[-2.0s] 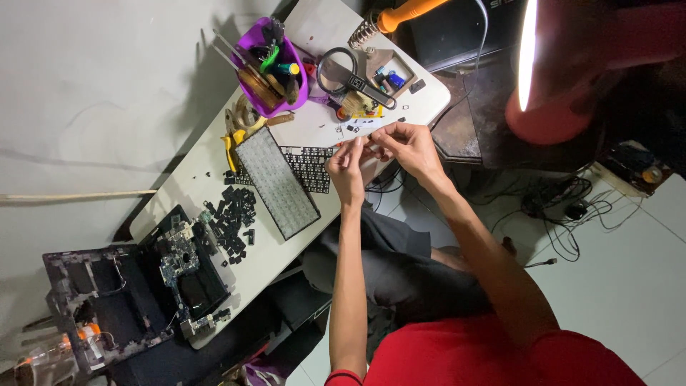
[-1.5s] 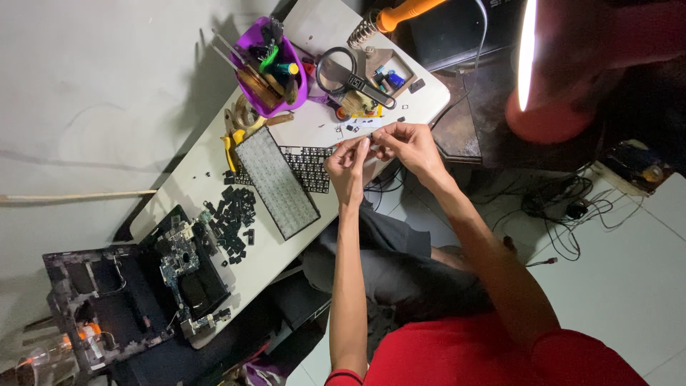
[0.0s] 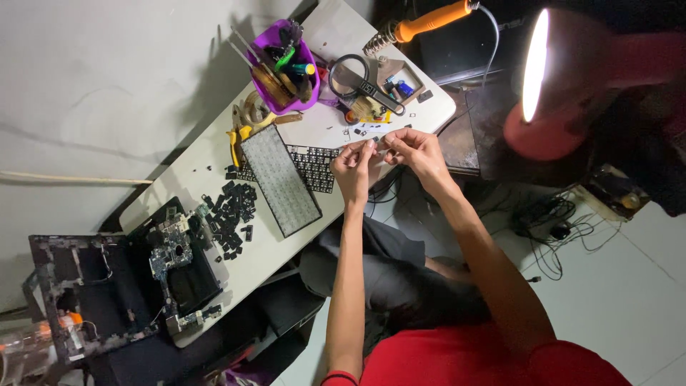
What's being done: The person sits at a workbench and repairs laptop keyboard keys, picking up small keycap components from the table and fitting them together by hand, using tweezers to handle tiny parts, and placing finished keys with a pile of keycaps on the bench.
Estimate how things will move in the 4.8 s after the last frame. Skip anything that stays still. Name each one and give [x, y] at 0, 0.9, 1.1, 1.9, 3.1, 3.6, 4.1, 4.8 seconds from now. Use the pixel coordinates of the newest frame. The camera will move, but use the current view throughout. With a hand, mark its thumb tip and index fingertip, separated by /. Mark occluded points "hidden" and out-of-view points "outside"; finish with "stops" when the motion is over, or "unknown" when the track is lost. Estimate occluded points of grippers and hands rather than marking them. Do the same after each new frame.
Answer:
right hand: [387, 138]/[384, 141] [377, 141]/[379, 137] [374, 144]/[376, 137] [373, 141]/[374, 135] [375, 140]/[374, 136] [373, 143]/[377, 136] [374, 145]/[376, 136] [382, 139]/[383, 133]

